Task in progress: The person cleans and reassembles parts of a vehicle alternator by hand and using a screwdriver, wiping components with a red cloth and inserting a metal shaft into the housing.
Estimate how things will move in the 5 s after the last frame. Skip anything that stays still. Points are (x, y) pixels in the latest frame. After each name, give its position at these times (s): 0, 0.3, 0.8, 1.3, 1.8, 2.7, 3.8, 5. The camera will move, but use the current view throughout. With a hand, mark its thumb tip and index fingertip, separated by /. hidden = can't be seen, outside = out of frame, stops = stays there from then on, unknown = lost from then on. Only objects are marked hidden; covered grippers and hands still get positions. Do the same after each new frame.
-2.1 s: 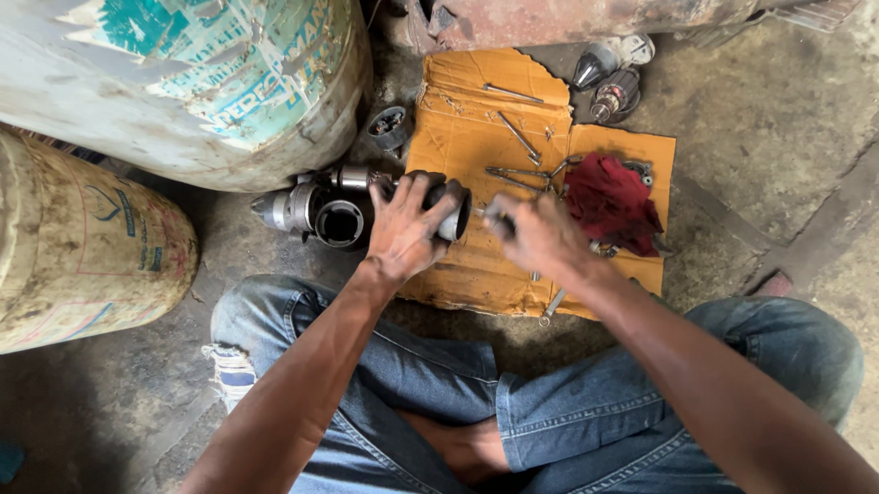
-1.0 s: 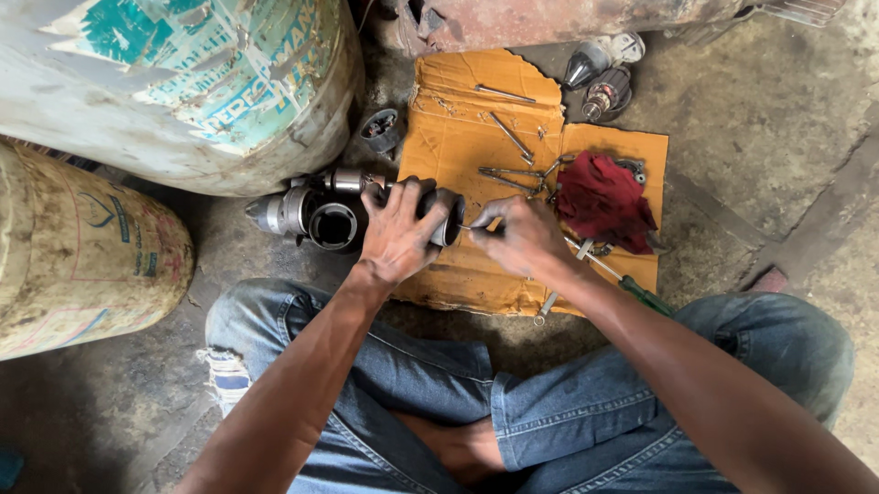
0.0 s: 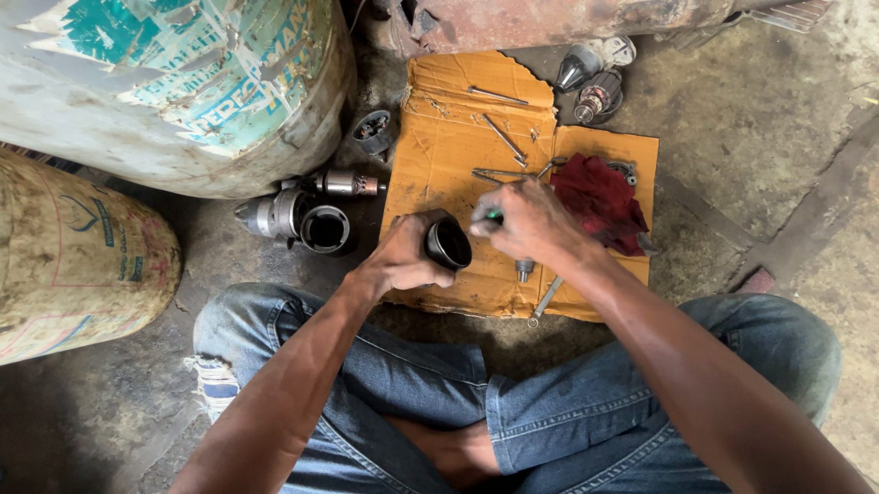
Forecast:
gray cylindrical metal housing: (445, 242) (446, 242) (446, 245) (445, 244) (446, 239) (448, 231) (430, 222) (431, 218)
small green-handled screwdriver: (492, 217) (491, 215) (480, 218) (479, 211) (476, 217) (485, 204) (478, 242) (478, 235)
left hand: (445, 281)/(452, 233) (445, 280)/(453, 239) (444, 282)/(457, 236) (440, 281)/(457, 235) (446, 277)/(455, 218) (460, 260)/(443, 197) (430, 242)/(428, 192) (431, 243)/(432, 185)
right hand: (480, 222)/(481, 222) (494, 226)/(484, 223) (476, 213)/(466, 213) (475, 212)/(472, 213) (469, 215)/(463, 211) (465, 195)/(478, 213) (455, 242)/(467, 240) (450, 243)/(468, 226)

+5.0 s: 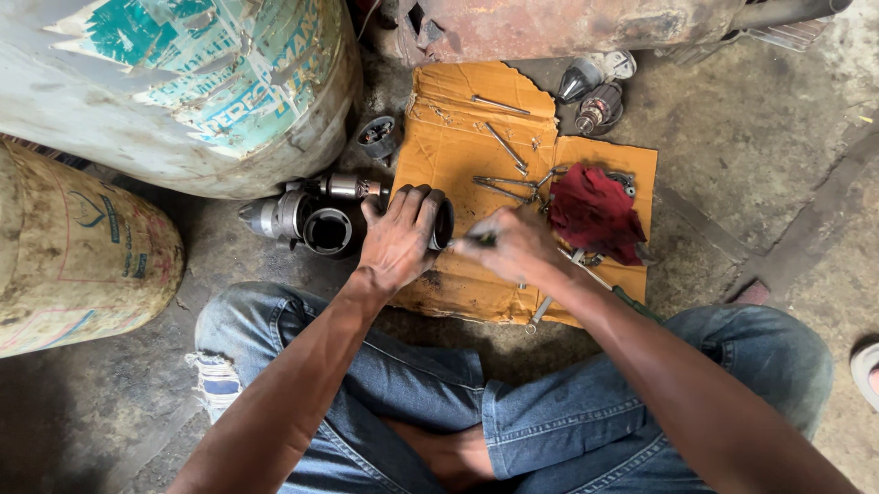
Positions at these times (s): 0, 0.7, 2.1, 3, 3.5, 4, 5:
left hand: (434, 246)/(437, 190) (446, 257)/(429, 191) (457, 262)/(429, 196) (453, 258)/(435, 194) (433, 252)/(442, 196) (435, 251)/(439, 194) (444, 255)/(439, 194)
right hand: (453, 247)/(471, 231) (459, 250)/(467, 244) (476, 247)/(480, 244) (472, 239)/(477, 232) (467, 251)/(466, 244) (469, 253)/(472, 242) (475, 245)/(475, 236)

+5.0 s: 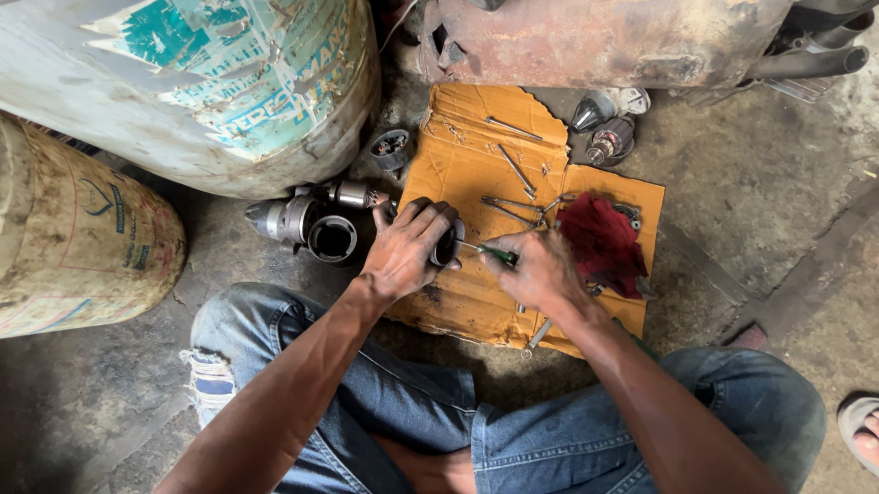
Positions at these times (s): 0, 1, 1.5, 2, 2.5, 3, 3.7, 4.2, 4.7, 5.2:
small green-handled screwdriver: (494, 252) (494, 261) (487, 267) (480, 278) (494, 257) (491, 268) (499, 248) (500, 246) (498, 247) (494, 267)
left hand: (450, 270)/(451, 211) (436, 267)/(452, 215) (444, 271)/(447, 217) (440, 274)/(451, 218) (447, 270)/(448, 216) (444, 278)/(451, 217) (430, 270)/(450, 217) (432, 271)/(454, 215) (437, 267)/(456, 218) (441, 271)/(455, 217)
right hand: (483, 264)/(483, 255) (495, 270)/(492, 260) (481, 273)/(485, 268) (479, 280)/(484, 275) (483, 267)/(489, 259) (482, 276)/(484, 269) (503, 260)/(503, 255) (508, 261)/(506, 258) (501, 260)/(502, 258) (489, 276)/(493, 266)

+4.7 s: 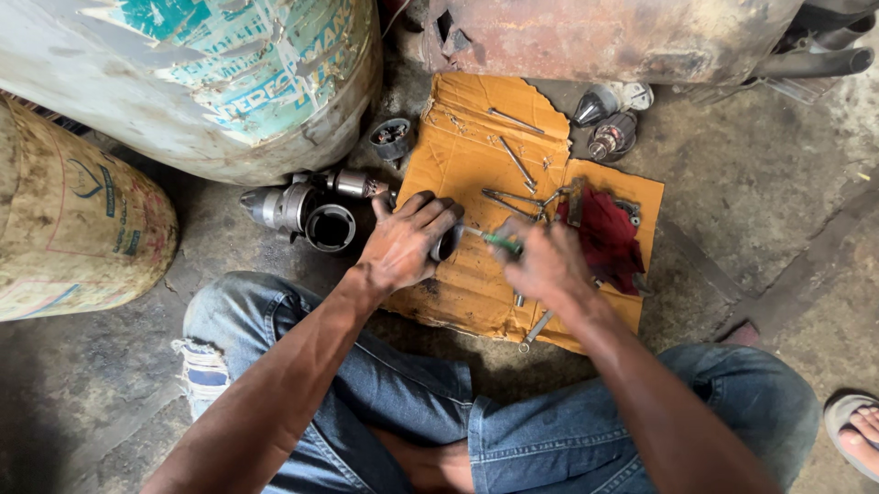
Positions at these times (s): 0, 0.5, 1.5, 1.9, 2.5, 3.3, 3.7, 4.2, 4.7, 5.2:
small green-handled screwdriver: (497, 242) (493, 261) (499, 243) (501, 251) (496, 258) (485, 269) (483, 258) (481, 248) (478, 267) (480, 268)
left hand: (435, 260)/(456, 211) (439, 264)/(455, 210) (435, 266)/(451, 210) (430, 272)/(455, 213) (430, 272)/(457, 217) (423, 283)/(452, 223) (421, 273)/(447, 229) (437, 288)/(452, 211) (431, 292)/(451, 222) (435, 290)/(453, 222)
right hand: (500, 254)/(501, 252) (487, 270)/(491, 260) (504, 255)/(504, 248) (501, 257)/(501, 250) (501, 259)/(501, 256) (486, 275)/(483, 261) (478, 256)/(479, 254) (478, 256)/(477, 254) (466, 264)/(468, 258) (468, 267)/(468, 263)

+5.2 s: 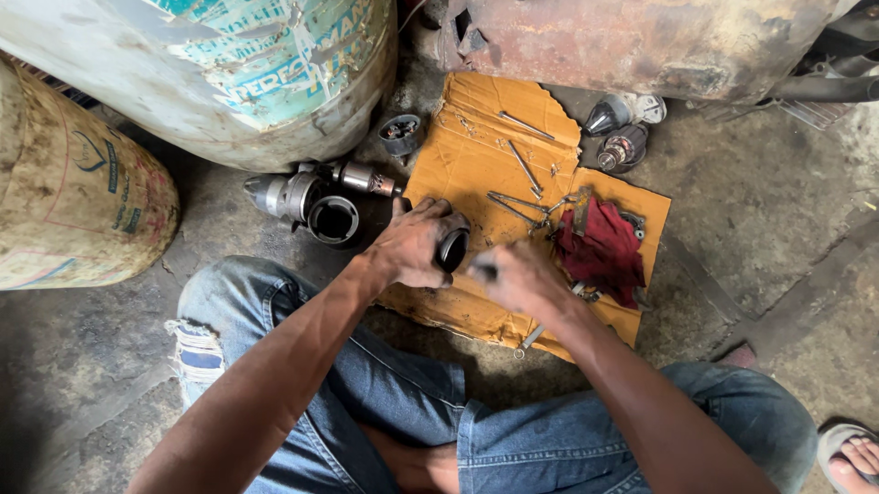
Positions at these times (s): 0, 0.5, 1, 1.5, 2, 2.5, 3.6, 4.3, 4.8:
small green-handled screwdriver: (485, 270) (484, 276) (486, 275) (489, 266) (491, 256) (489, 266) (493, 250) (485, 273) (494, 264)
left hand: (439, 290)/(461, 222) (439, 293)/(461, 231) (438, 293)/(463, 229) (449, 272)/(463, 209) (439, 274)/(457, 207) stops
right hand: (473, 269)/(473, 265) (467, 260)/(470, 257) (476, 274)/(478, 273) (480, 269)/(477, 267) (494, 265)/(489, 259) (486, 269)/(484, 260) (489, 259)/(488, 250) (473, 273)/(474, 265) (482, 266)/(482, 256)

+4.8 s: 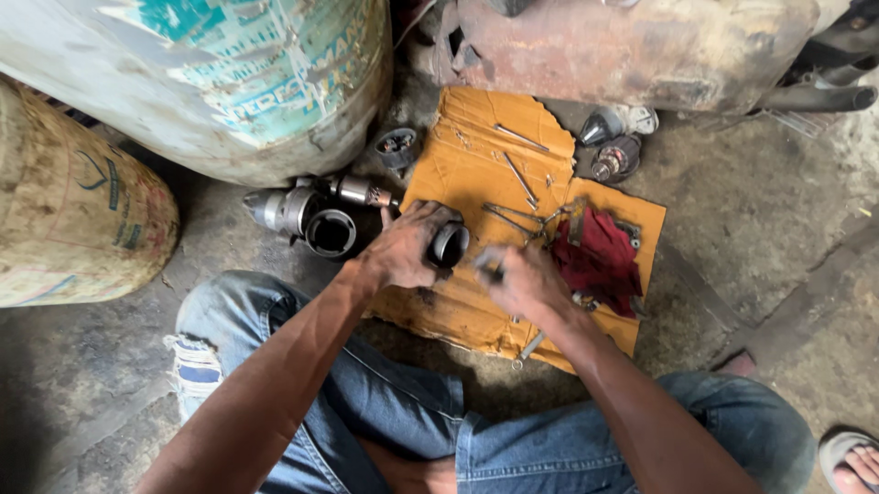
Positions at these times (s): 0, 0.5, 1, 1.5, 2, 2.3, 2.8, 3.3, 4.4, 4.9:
gray cylindrical metal housing: (445, 243) (444, 241) (445, 243) (446, 243) (447, 240) (447, 242) (446, 241) (446, 241) (428, 223) (428, 224)
small green-handled screwdriver: (490, 270) (486, 272) (482, 275) (479, 273) (488, 247) (489, 248) (489, 268) (489, 267) (483, 240) (481, 251)
left hand: (438, 283)/(453, 217) (432, 285)/(452, 211) (436, 288)/(453, 219) (437, 288)/(453, 214) (441, 286)/(458, 217) (440, 285)/(457, 216) (436, 282)/(454, 214) (436, 285)/(455, 219) (419, 197)/(430, 197) (418, 202)/(431, 198)
right hand: (478, 273)/(479, 263) (464, 274)/(463, 265) (464, 277)/(463, 271) (466, 276)/(464, 270) (494, 253)/(488, 251) (492, 252)/(488, 247) (479, 273)/(478, 266) (460, 261)/(460, 250) (484, 242)/(484, 239) (475, 252)/(475, 245)

